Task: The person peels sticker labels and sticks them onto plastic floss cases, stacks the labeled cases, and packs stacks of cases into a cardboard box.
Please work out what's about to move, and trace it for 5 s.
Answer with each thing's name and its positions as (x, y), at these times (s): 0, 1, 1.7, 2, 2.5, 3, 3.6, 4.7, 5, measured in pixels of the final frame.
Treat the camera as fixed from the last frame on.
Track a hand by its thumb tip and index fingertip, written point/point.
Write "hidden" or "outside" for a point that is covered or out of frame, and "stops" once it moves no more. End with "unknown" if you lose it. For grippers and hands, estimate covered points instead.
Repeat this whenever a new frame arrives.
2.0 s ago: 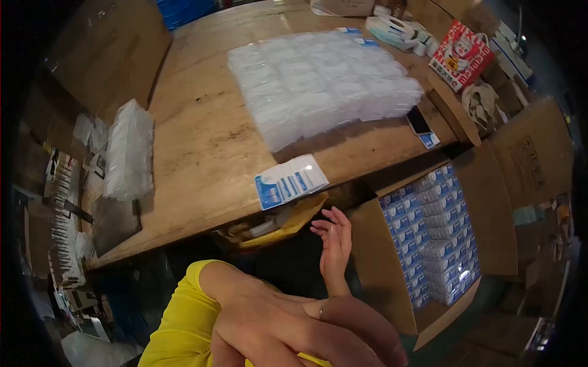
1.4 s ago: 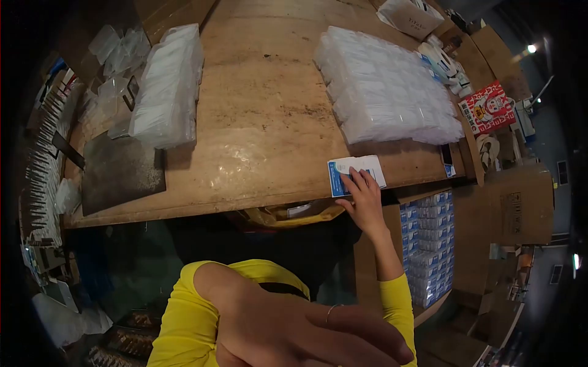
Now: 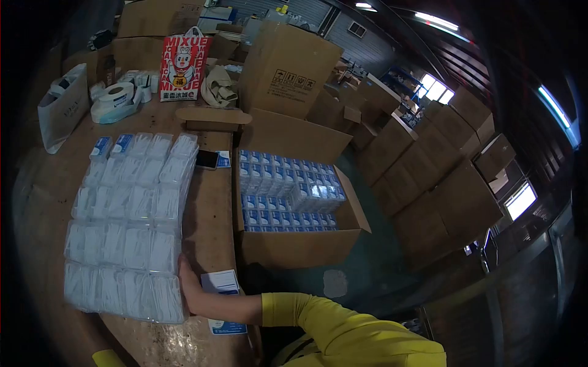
block of stacked clear floss cases: (124, 273) (130, 343) (138, 349) stops
blue and white sticker label: hidden hidden hidden hidden (233, 332) (239, 365) outside (247, 338) (252, 328)
white label backing paper: hidden hidden hidden hidden hidden hidden outside (266, 345) (256, 333)
left hand: (69, 280)/(71, 275) (151, 337)/(146, 325) (209, 359)/(201, 351) outside/(205, 364) (274, 362)/(269, 354) outside outside (265, 351)/(258, 347) (261, 343)/(251, 339)
right hand: (180, 256)/(171, 263) (200, 354)/(189, 343) (239, 330)/(221, 326) (237, 327)/(235, 328) (255, 338)/(244, 342) (261, 366)/outside (270, 364)/(265, 365) (259, 333)/(255, 334) (264, 323)/(260, 323)

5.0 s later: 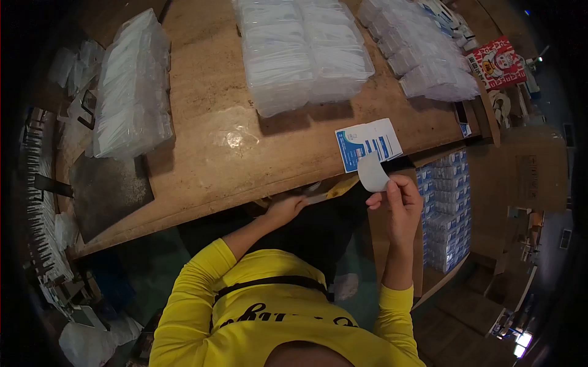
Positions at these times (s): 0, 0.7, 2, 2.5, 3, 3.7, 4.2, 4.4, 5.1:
clear plastic floss case: (278, 72) (278, 72) (289, 153) (289, 158) (239, 148) (214, 109) stops
blue and white sticker label: (372, 172) (372, 175) (301, 158) (299, 160) (242, 148) (213, 104) stops
blue and white sticker label: hidden hidden hidden hidden (349, 143) (346, 156) (315, 184) (309, 183) (369, 178)
left hand: (302, 206)/(305, 194) (289, 174)/(280, 152) (278, 190)/(257, 127) (281, 200)/(246, 124) (234, 177)/(221, 155) (320, 201)/(325, 194) (314, 199)/(318, 195) (313, 207)/(322, 198) (295, 186)/(299, 192)
right hand: (392, 182)/(384, 180) (392, 186)/(385, 182) (325, 180)/(291, 171) (319, 183)/(287, 176) (319, 183)/(322, 147) (357, 175)/(346, 162) (328, 199)/(326, 185) (330, 202)/(329, 190) (386, 194)/(385, 182)

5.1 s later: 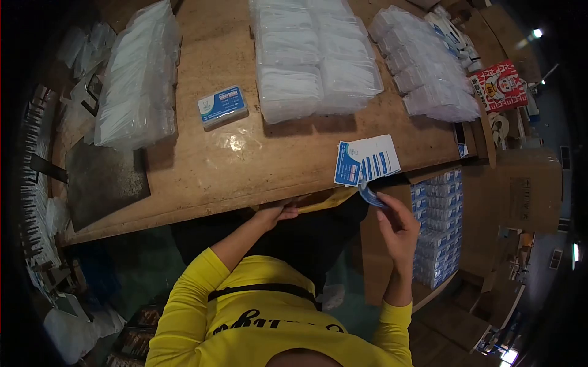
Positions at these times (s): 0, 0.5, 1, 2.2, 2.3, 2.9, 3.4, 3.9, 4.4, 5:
clear plastic floss case: (289, 86) (289, 86) (290, 89) (287, 170) (280, 166) (219, 107) stops
blue and white sticker label: (369, 193) (377, 174) (342, 155) (290, 173) (281, 166) (218, 102) stops
blue and white sticker label: hidden hidden hidden hidden hidden (350, 162) (317, 175) (291, 185) (370, 192) (359, 172)
white label backing paper: hidden hidden hidden hidden hidden hidden hidden (290, 186) (311, 207) hidden
left hand: (291, 194)/(295, 200) (313, 237)/(321, 224) (280, 111)/(268, 78) (283, 207)/(266, 153) (271, 197)/(262, 162) (228, 149)/(225, 134) (303, 204)/(314, 208) (297, 214)/(302, 207) (299, 219)/(299, 224) (311, 234)/(316, 220)
right hand: (384, 209)/(383, 197) (395, 192)/(385, 184) (366, 181)/(355, 167) (316, 198)/(291, 182) (303, 201)/(284, 174) (357, 187)/(349, 175) (328, 200)/(317, 186) (314, 208)/(311, 199) (386, 199)/(387, 188) (373, 189)/(369, 180)

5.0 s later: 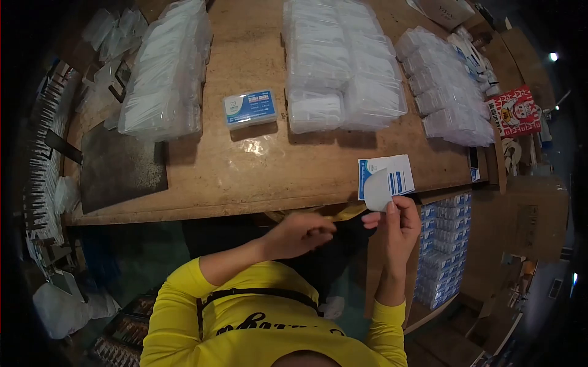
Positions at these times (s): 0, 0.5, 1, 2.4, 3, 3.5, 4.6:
clear plastic floss case: (316, 110) (318, 109) (326, 194) (246, 104) stops
blue and white sticker label: (378, 190) (363, 182) (330, 197) (244, 99) stops
blue and white sticker label: hidden hidden (370, 178) (371, 184) (331, 204) (349, 211) (370, 185)
left hand: (325, 244)/(330, 232) (309, 129)/(304, 97) (312, 222)/(307, 163) (296, 188)/(299, 171) (325, 218)/(331, 214) (318, 233)/(321, 231) (312, 135)/(307, 104)
right hand: (389, 207)/(386, 198) (376, 201)/(369, 186) (343, 216)/(330, 202) (373, 206)/(367, 192) (341, 221)/(339, 203) (363, 226)/(359, 222) (389, 204)/(382, 193)

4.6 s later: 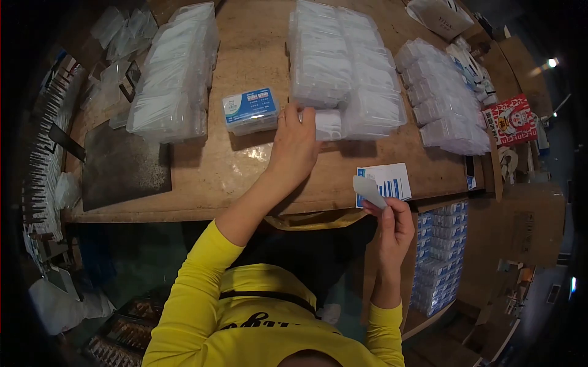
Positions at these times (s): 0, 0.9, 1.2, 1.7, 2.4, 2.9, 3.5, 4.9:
clear plastic floss case: (320, 124) (332, 199) (330, 199) (255, 104) stops
clear plastic floss case: hidden (316, 128) (316, 128) (316, 128) (316, 128) (316, 128) (316, 128) (323, 142)
blue and white sticker label: (368, 191) (335, 203) (333, 203) (255, 101) stops
blue and white sticker label: hidden hidden hidden (370, 187) (344, 201) (324, 209) (342, 227) (376, 197)
left hand: (314, 142)/(310, 113) (316, 230)/(310, 169) (315, 231)/(307, 170) (247, 133)/(241, 109) (336, 225)/(343, 226) (326, 232)/(333, 226) (328, 253)/(334, 250) (318, 161)/(319, 136)
right hand: (387, 209)/(381, 198) (345, 224)/(332, 210) (344, 222)/(331, 208) (360, 212)/(370, 186) (357, 221)/(345, 205) (342, 229)/(341, 217) (344, 250)/(347, 237) (389, 219)/(382, 205)

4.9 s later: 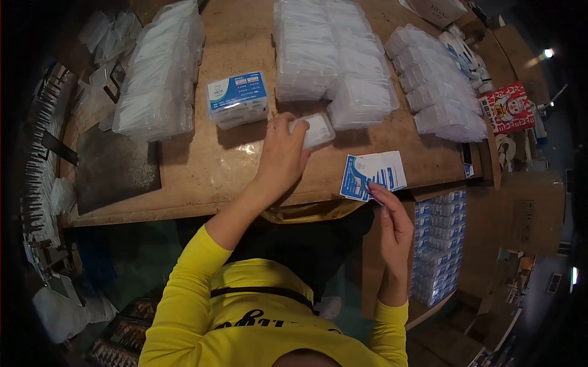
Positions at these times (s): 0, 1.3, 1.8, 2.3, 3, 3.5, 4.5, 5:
clear plastic floss case: (242, 121) (242, 121) (242, 121) (236, 107) (229, 97) stops
clear plastic floss case: (241, 115) (241, 115) (241, 115) (236, 99) (228, 90) stops
clear plastic floss case: (239, 107) (239, 107) (239, 107) (234, 91) (226, 82) stops
clear plastic floss case: (237, 94) (237, 94) (237, 94) (236, 82) (225, 72) stops
clear plastic floss case: (311, 131) (298, 183) (236, 79) (234, 64) (224, 53) stops
clear plastic floss case: (304, 62) (304, 62) (304, 62) (304, 62) (304, 62) (304, 62) (308, 57) (318, 194)
blue and white sticker label: (367, 186) (300, 182) (236, 76) (234, 60) (223, 49) stops
blue and white sticker label: hidden hidden (357, 177) (357, 180) (310, 181) (322, 197) (358, 180) (328, 200)
left hand: (307, 151)/(306, 125) (288, 208)/(286, 193) (245, 137)/(243, 119) (256, 126)/(251, 110) (306, 203)/(310, 199) (304, 227)/(310, 223) (307, 72)/(306, 41) (304, 216)/(306, 183)
right hand: (382, 208)/(374, 194) (324, 226)/(325, 184) (363, 204)/(360, 185) (365, 202)/(359, 190) (324, 205)/(324, 190) (333, 218)/(334, 211) (375, 198)/(368, 184) (339, 218)/(325, 207)

